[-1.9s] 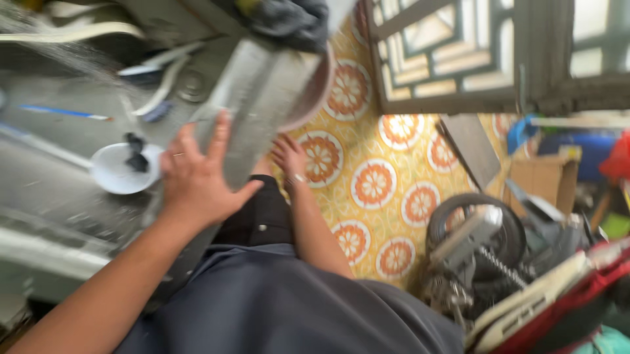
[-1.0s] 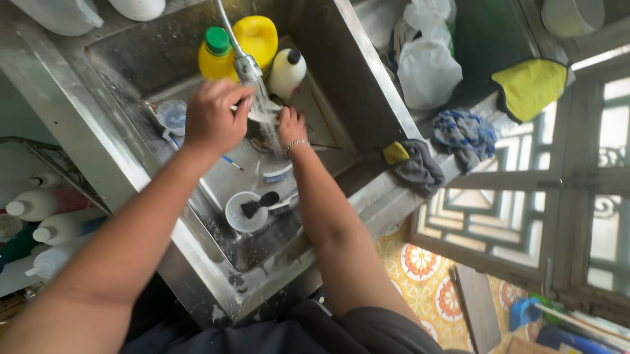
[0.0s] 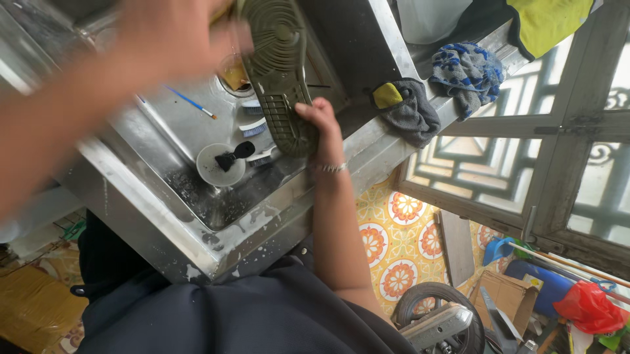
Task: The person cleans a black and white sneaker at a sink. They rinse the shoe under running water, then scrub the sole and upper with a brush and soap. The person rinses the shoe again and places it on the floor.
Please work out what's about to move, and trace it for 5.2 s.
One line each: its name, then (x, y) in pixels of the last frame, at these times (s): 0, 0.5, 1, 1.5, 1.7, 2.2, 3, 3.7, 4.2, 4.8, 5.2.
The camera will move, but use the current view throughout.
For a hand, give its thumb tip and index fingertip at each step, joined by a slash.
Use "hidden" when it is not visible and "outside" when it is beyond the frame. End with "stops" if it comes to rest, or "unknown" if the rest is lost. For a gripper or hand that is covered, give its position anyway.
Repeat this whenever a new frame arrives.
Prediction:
black, white and olive sneaker: (279, 74) (155, 103) (118, 121) (97, 137) (98, 145) (80, 163) (126, 168) (220, 303) (232, 281) (238, 274) (239, 275)
curved white scrub brush: (253, 128) (253, 128) (253, 128) (253, 128) (253, 128) (253, 128) (280, 151) (313, 178) (260, 189) (264, 183) (292, 167)
long-handled white brush with dark bristles: (253, 105) (253, 105) (253, 105) (251, 88) (255, 99) (257, 105) (257, 105) (257, 105) (257, 105) hidden hidden
black-handled brush: (235, 155) (235, 155) (235, 155) (235, 155) (235, 155) (235, 155) (225, 148) (209, 155) stops
left hand: (257, 70)/outside (183, 175)/(122, 117) (151, 188)/(69, 135) (146, 193)/(63, 140) (147, 201)/(64, 147) (139, 213)/(40, 160) (151, 217)/(75, 162) (217, 309)/(183, 262) (224, 305)/(197, 260) stops
right hand: (302, 103)/(310, 102) (240, 112)/(229, 131) (262, 85)/(264, 86) (281, 127)/(263, 108) (266, 120)/(265, 116) (242, 166)/(247, 153) (223, 179)/(236, 162) (313, 209)/(319, 192) (272, 218)/(271, 194) (276, 210)/(274, 193) (288, 195)/(285, 190)

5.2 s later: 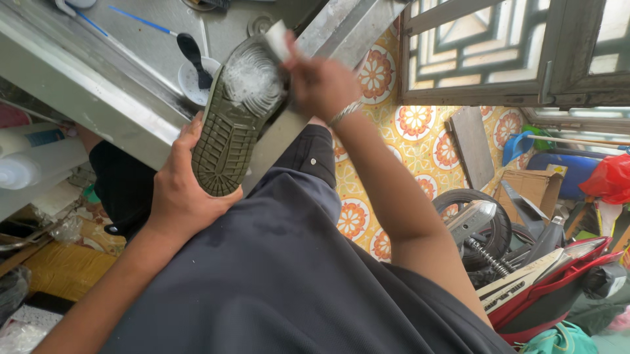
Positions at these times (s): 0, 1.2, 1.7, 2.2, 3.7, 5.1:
black, white and olive sneaker: (239, 116) (239, 107) (238, 104) (233, 104) stops
curved white scrub brush: (280, 43) (272, 71) (230, 103) (267, 72) (239, 86) (204, 156)
left hand: (239, 179)/(201, 126) (240, 175)/(199, 120) (242, 172)/(197, 115) (236, 164)/(194, 112) (237, 172)/(188, 102) (236, 174)/(188, 102)
right hand: (280, 71)/(278, 69) (282, 103)/(276, 90) (272, 123)/(254, 93) (271, 104)/(258, 78) (258, 117)/(226, 88) (244, 160)/(206, 144)

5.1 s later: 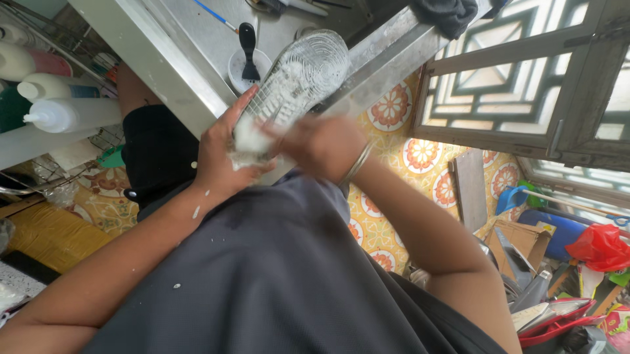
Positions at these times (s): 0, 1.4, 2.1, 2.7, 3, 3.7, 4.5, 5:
curved white scrub brush: (254, 138) (274, 121) (272, 142) (277, 136) (287, 124) (339, 80) (343, 57) (302, 72)
left hand: (278, 161)/(254, 86) (279, 162)/(254, 86) (274, 161)/(253, 86) (275, 163)/(252, 84) (273, 161)/(253, 84) (274, 164)/(262, 89) stops
right hand: (289, 149)/(263, 126) (314, 138)/(291, 121) (294, 157)/(277, 129) (300, 154)/(282, 131) (303, 151)/(287, 121) (338, 105)/(340, 78) (340, 85)/(340, 69) (319, 93)/(320, 90)

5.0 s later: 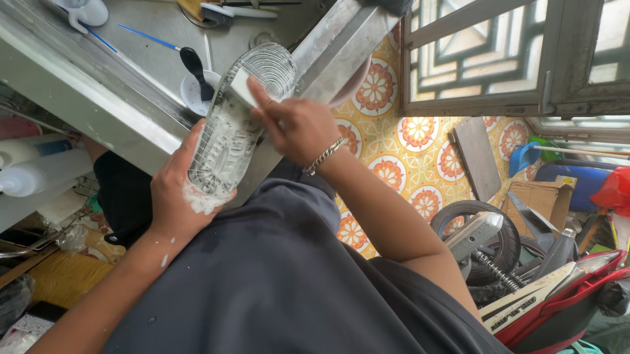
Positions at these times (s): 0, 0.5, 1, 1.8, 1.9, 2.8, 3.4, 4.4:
curved white scrub brush: (246, 89) (283, 60) (292, 57) (241, 81) (271, 60) (249, 87) (234, 102) (232, 96)
right hand: (268, 107)/(271, 103) (288, 80)/(290, 70) (290, 74)/(291, 79) (268, 101)/(264, 93) (280, 92)/(275, 81) (272, 113)/(266, 94) (275, 128)/(260, 112) (257, 123)/(239, 92)

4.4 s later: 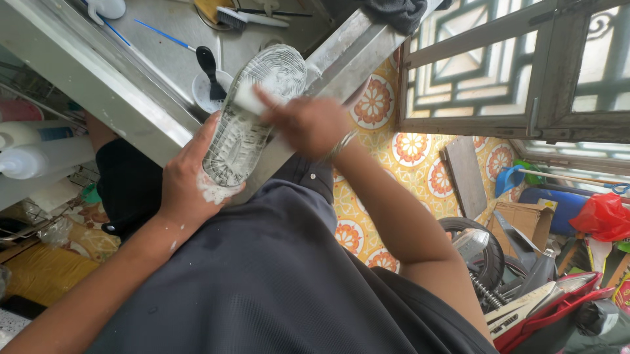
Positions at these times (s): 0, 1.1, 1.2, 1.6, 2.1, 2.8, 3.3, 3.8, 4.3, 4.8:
curved white scrub brush: (250, 96) (219, 133) (216, 145) (257, 100) (213, 167) (238, 149) (244, 143) (260, 135) (238, 155) (293, 103)
right hand: (272, 124)/(258, 93) (257, 147)/(234, 117) (250, 161)/(225, 132) (265, 134)/(252, 117) (262, 176)/(225, 151) (269, 166)/(249, 142) (271, 159)/(256, 129) (281, 156)/(257, 132) (272, 166)/(253, 144) (299, 125)/(288, 112)

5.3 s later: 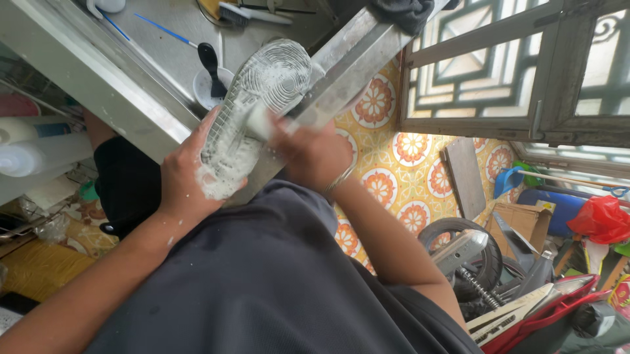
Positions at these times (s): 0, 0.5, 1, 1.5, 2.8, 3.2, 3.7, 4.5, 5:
black, white and olive sneaker: (252, 113) (251, 114) (243, 108) (237, 109) (104, 48) (111, 52) (141, 71) (217, 120) (221, 124)
curved white scrub brush: (260, 122) (310, 83) (255, 111) (294, 70) hidden hidden (244, 76) (230, 132) (255, 106)
left hand: (248, 175)/(216, 102) (245, 177)/(215, 104) (243, 168)/(208, 100) (236, 161)/(216, 108) (153, 121)/(123, 68) (146, 114)/(91, 73) (166, 131)/(90, 88) (222, 169)/(197, 122) (227, 181)/(194, 124)
right hand: (291, 137)/(278, 113) (302, 111)/(302, 84) (277, 132)/(271, 109) (291, 96)/(294, 62) (225, 94)/(226, 93) (225, 110)/(229, 109) (256, 104)/(254, 48) (248, 161)/(242, 138) (264, 127)/(261, 101)

